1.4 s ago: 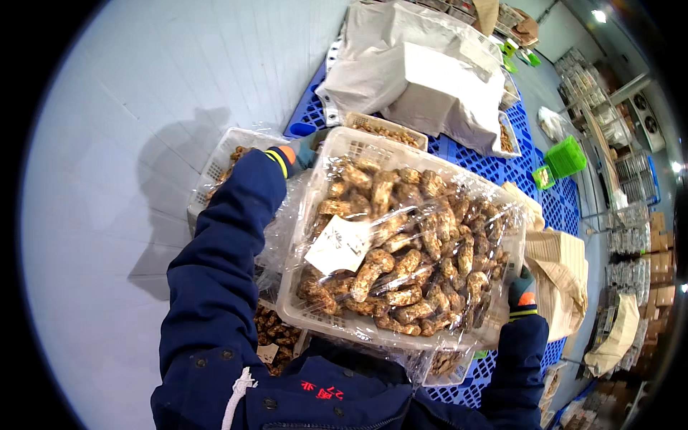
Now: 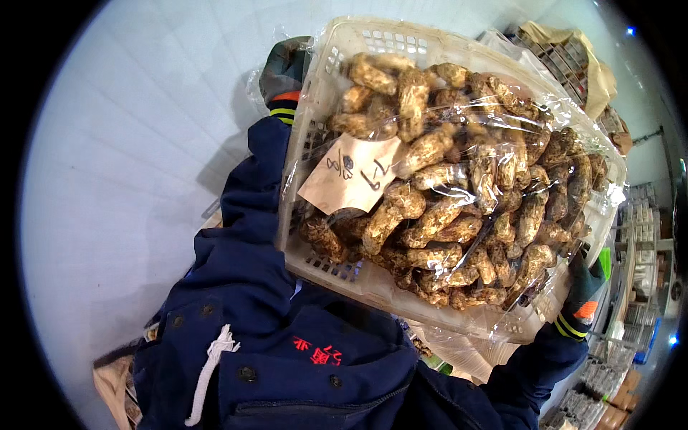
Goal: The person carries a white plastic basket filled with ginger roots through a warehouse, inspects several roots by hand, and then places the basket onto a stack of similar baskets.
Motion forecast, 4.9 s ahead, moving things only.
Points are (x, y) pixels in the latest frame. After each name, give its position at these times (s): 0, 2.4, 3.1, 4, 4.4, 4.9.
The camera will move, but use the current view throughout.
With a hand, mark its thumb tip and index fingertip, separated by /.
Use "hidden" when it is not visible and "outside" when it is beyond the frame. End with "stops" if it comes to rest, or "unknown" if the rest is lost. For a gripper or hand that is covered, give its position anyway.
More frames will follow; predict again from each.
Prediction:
white plastic basket of large brown roots: (446, 177) (271, 179) (266, 173) (284, 186) (281, 178) (257, 173)
clear plastic wrap: (457, 177) (272, 181) (261, 180) (267, 224) (278, 242) (241, 230)
left hand: (302, 49)/(301, 42) (233, 250)/(234, 250) (235, 238)/(230, 233) (256, 271)/(257, 278) (276, 285)/(277, 290) (246, 253)/(247, 257)
right hand: (577, 250)/(578, 240) (279, 161)/(285, 148) (292, 152)/(310, 141) (265, 119)/(276, 114) (265, 129)/(268, 117) (252, 233)/(255, 224)

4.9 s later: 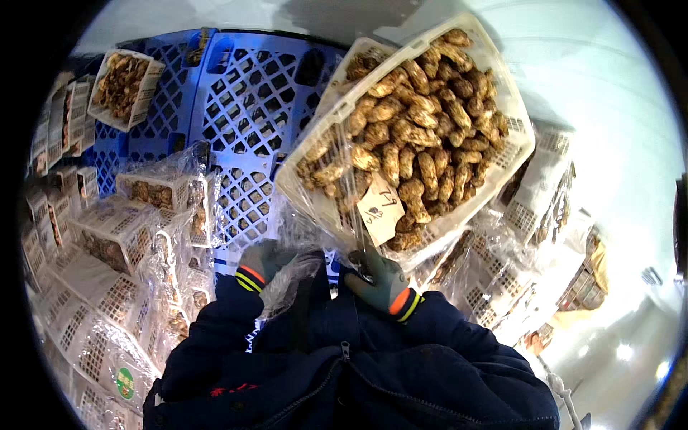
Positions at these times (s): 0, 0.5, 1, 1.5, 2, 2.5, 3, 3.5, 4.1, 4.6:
white plastic basket of large brown roots: (409, 145) (418, 131) (426, 136) (424, 141) (414, 148) (432, 145) (452, 157) (495, 161) (495, 161) (502, 193)
clear plastic wrap: (312, 236) (329, 231) (351, 255) (337, 263) (310, 281) (295, 252) (374, 262) (431, 281) (400, 340) (400, 299)
left hand: (287, 254)/(281, 251) (297, 183)/(286, 134) (320, 217)/(305, 196) (325, 236)/(301, 200) (297, 225)/(289, 213) (293, 199)/(288, 188) (325, 222)/(324, 208) (405, 287)/(410, 281) (421, 351)/(425, 342) (436, 244)/(457, 228)
right hand: (354, 280)/(358, 251) (440, 230)/(439, 229) (453, 226)/(457, 219) (458, 232)/(451, 224) (418, 240)/(419, 239) (367, 249)/(350, 244) (392, 228)/(364, 227) (453, 281)/(455, 259) (396, 354)/(397, 328) (384, 315)/(392, 303)

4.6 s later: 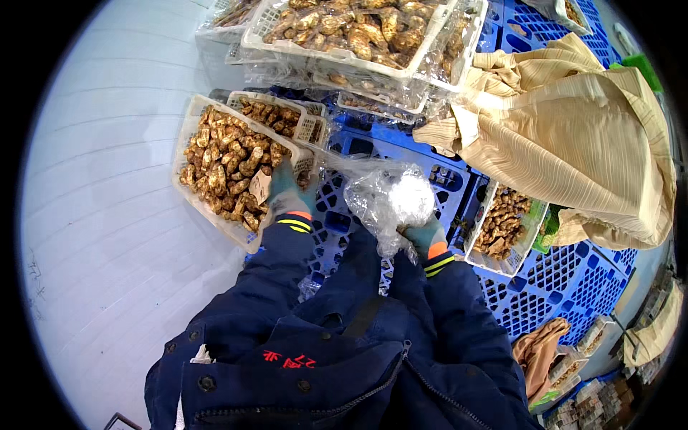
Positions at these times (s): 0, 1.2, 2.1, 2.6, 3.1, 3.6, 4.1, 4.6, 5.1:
white plastic basket of large brown roots: (234, 167) (546, 352) stops
clear plastic wrap: (389, 202) (517, 285) (626, 336) (653, 314) (665, 287) hidden hidden hidden hidden
left hand: (307, 183)/(287, 170) (535, 214)/(539, 199) (625, 327)/(621, 326) (652, 321)/(649, 319) (665, 273)/(661, 260) unknown
right hand: (395, 228)/(405, 207) (522, 331)/(531, 313) (617, 355)/(624, 353) (644, 326)/(648, 330) (661, 300)/(664, 300) unknown

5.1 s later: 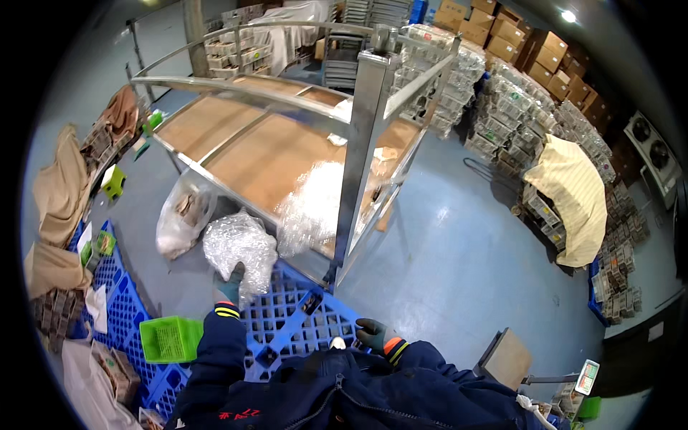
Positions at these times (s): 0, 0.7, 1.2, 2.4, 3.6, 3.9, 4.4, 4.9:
clear plastic wrap: (240, 249) (285, 216) (283, 209) hidden hidden hidden hidden hidden
left hand: (239, 267)/(223, 259) (279, 211)/(272, 202) (281, 177)/(276, 175) (563, 415)/(553, 422) unknown
right hand: (355, 335)/(355, 325) (363, 317)/(369, 314) (361, 297)/(367, 297) outside unknown

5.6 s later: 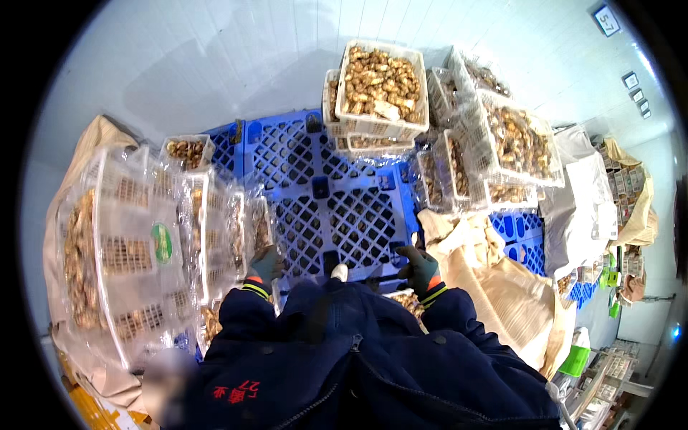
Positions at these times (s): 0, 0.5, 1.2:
left hand: (268, 246)/(277, 248) (286, 167)/(288, 170) (340, 116)/(338, 120)
right hand: (407, 251)/(399, 251) (428, 140)/(425, 145) (433, 107)/(433, 111)

